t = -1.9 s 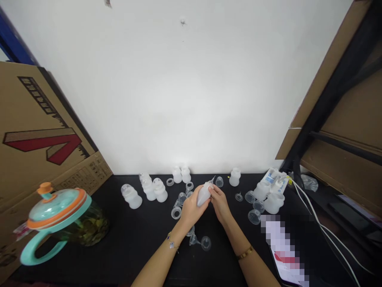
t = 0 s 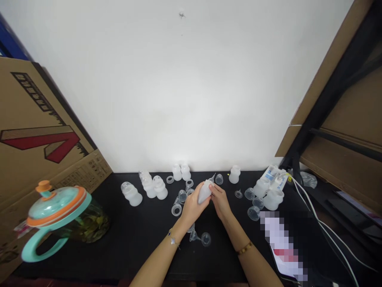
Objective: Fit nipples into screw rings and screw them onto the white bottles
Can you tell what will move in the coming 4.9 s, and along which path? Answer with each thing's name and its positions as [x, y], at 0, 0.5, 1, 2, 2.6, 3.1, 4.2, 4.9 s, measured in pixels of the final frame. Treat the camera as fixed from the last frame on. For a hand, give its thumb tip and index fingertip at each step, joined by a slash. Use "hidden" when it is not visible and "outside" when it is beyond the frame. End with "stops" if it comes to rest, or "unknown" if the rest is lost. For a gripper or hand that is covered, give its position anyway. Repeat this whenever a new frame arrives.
right hand: [209, 185]/[206, 182] [209, 184]/[205, 182] [217, 180]/[215, 177] [218, 187]/[216, 179] [223, 178]/[225, 173] [225, 177]/[226, 173] [218, 180]/[218, 174] [216, 181]/[216, 175]

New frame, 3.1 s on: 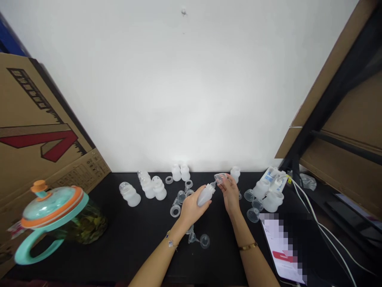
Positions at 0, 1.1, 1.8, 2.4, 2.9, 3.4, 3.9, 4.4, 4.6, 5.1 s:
clear plastic bottle cap: [220, 179] [213, 182] stops
right hand: [225, 177]/[226, 174] [218, 181]/[218, 175] stops

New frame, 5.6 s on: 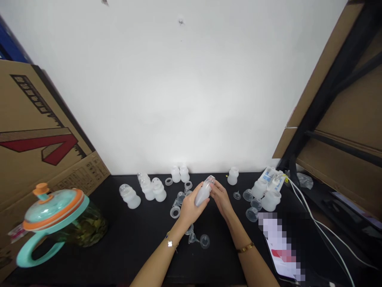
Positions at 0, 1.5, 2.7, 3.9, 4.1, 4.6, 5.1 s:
right hand: [211, 184]/[208, 178] [212, 183]/[208, 178] [212, 184]/[203, 182] [215, 188]/[204, 190] stops

